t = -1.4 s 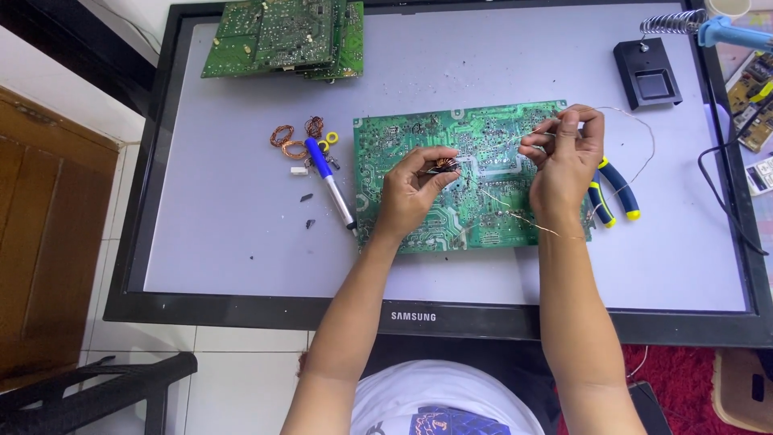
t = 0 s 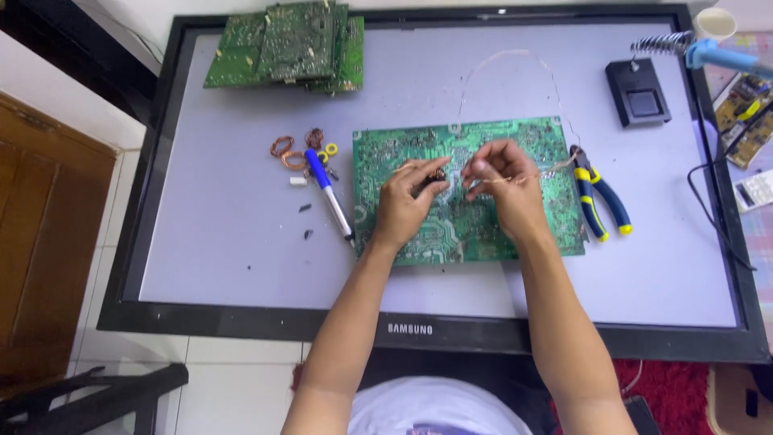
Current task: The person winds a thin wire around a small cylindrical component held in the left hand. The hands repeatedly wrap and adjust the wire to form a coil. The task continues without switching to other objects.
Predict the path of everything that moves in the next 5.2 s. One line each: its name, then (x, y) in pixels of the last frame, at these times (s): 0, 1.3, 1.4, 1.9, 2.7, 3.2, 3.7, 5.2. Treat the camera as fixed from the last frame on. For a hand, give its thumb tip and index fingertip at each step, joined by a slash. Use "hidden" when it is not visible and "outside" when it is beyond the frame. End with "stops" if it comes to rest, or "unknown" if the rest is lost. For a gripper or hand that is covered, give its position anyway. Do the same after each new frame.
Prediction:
long thin copper wire: (550, 79) (522, 251) (519, 248) (496, 194) (539, 265) (537, 256) (532, 265) (533, 285)
right hand: (475, 159)/(481, 156) (459, 175)/(448, 180) (448, 176)/(448, 181) (447, 175)/(457, 166) (453, 180)/(451, 187) (450, 176)/(442, 176) (447, 178)/(440, 180) (465, 159)/(466, 163)

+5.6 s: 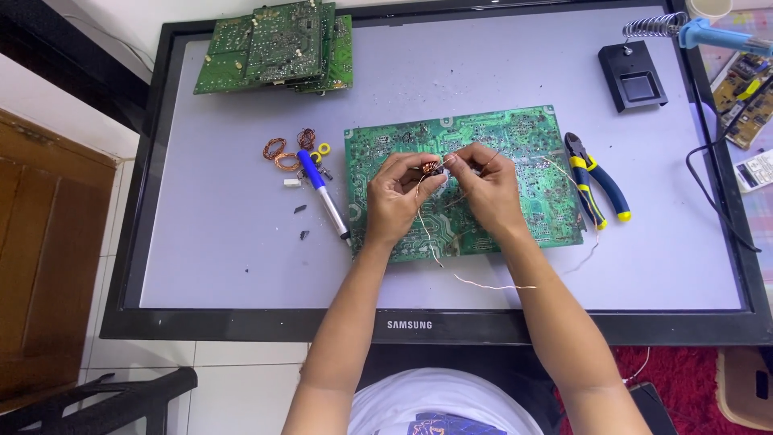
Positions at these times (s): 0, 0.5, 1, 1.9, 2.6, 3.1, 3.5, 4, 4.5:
small copper-wound ring core: (432, 168) (440, 175) (440, 177) (445, 177) (437, 174) (429, 171) (436, 173) (427, 170) (427, 170)
long thin copper wire: (525, 288) (521, 260) (519, 269) (512, 252) (473, 218) (485, 186) (475, 200) (486, 140) (541, 94)
left hand: (442, 175)/(432, 156) (452, 184)/(441, 160) (449, 187)/(443, 159) (450, 188)/(447, 160) (443, 183)/(445, 159) (436, 180)/(439, 157) (441, 181)/(445, 161) (433, 180)/(435, 158) (432, 179)/(433, 159)
right hand: (447, 156)/(450, 168) (446, 153)/(444, 171) (444, 156)/(447, 175) (458, 146)/(452, 162) (448, 153)/(442, 170) (509, 122)/(486, 135) (447, 156)/(433, 154) (509, 119)/(502, 125) (478, 136)/(475, 147)

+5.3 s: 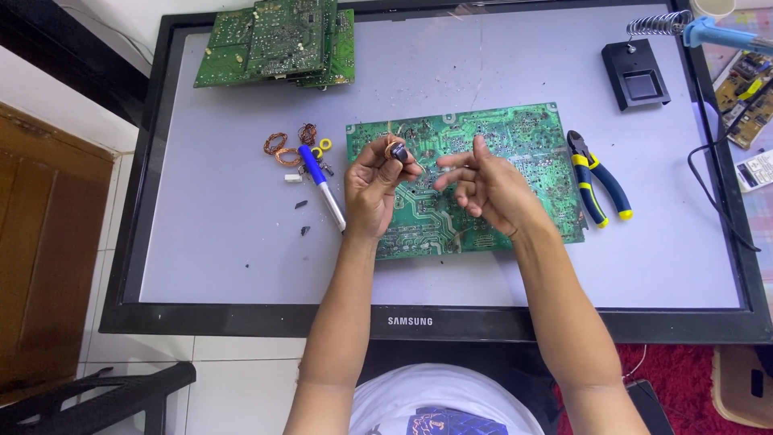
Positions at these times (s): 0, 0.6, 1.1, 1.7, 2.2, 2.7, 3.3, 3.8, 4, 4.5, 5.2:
small copper-wound ring core: (397, 151) (419, 159) (411, 153) (395, 147) (415, 154) (417, 158) (430, 162) (431, 161) (436, 164) (410, 155) (422, 164)
long thin copper wire: (465, 24) (507, 72) (497, 61) (470, 58) (502, 32) (470, 63) (506, 98) (491, 108) (491, 106) (512, 123) (556, 131)
left hand: (398, 160)/(400, 142) (426, 166)/(423, 147) (418, 161)/(414, 147) (397, 154)/(400, 140) (417, 159)/(421, 145) (422, 168)/(422, 146) (433, 169)/(435, 147) (432, 166)/(435, 152) (437, 170)/(441, 154) (411, 167)/(415, 148) (432, 174)/(430, 148)
right hand: (477, 134)/(438, 163) (431, 187)/(430, 172) (508, 166)/(501, 160) (508, 135)/(472, 158) (451, 152)/(440, 147) (498, 123)/(479, 130) (454, 148)/(449, 123) (449, 151)/(468, 110) (452, 150)/(456, 125) (519, 124)/(524, 120) (577, 110)/(584, 117)

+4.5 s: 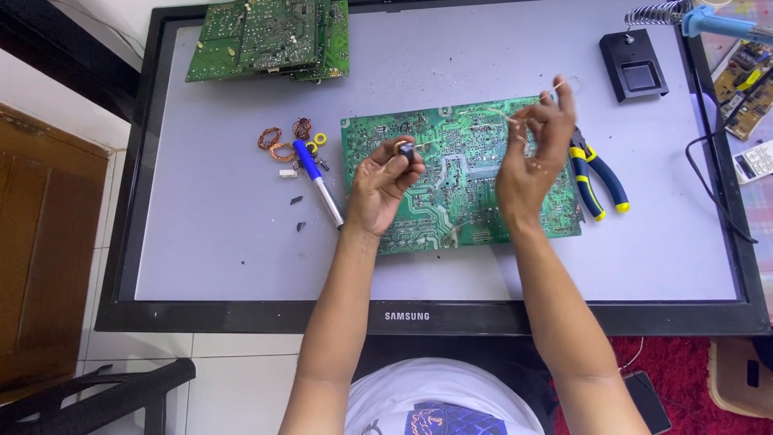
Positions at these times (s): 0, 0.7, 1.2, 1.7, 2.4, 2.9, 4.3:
small copper-wound ring core: (405, 150) (418, 159) (434, 161) (424, 158) stops
long thin copper wire: (507, 116) (552, 123) (498, 141) (513, 93) (493, 143) (499, 46) (508, 175)
left hand: (406, 162)/(410, 142) (428, 168)/(425, 142) (443, 171)/(441, 145) (434, 166)/(429, 140) (440, 162)/(430, 136) (441, 164)/(431, 133) (433, 163)/(433, 142)
right hand: (515, 117)/(519, 112) (573, 102)/(580, 108) (473, 130)/(466, 120) (460, 141)/(447, 155) (437, 158)/(441, 150) (435, 158)/(439, 166) (463, 137)/(472, 141)

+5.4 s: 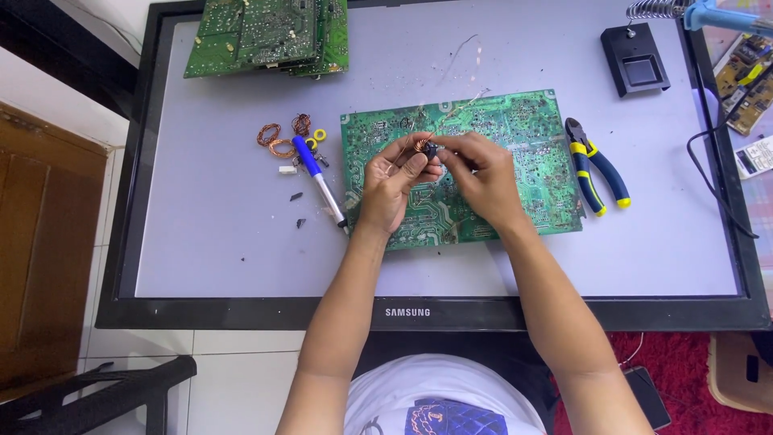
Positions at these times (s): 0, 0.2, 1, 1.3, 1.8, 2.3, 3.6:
long thin copper wire: (473, 42) (442, 59) (503, 44) (479, 74) (458, 50) (452, 50) (416, 49)
right hand: (437, 151)/(431, 142) (452, 146)/(445, 144) (482, 129)/(479, 109) (438, 155)/(431, 151) (454, 139)/(451, 126) (449, 150)/(438, 152) (451, 147)/(431, 147)

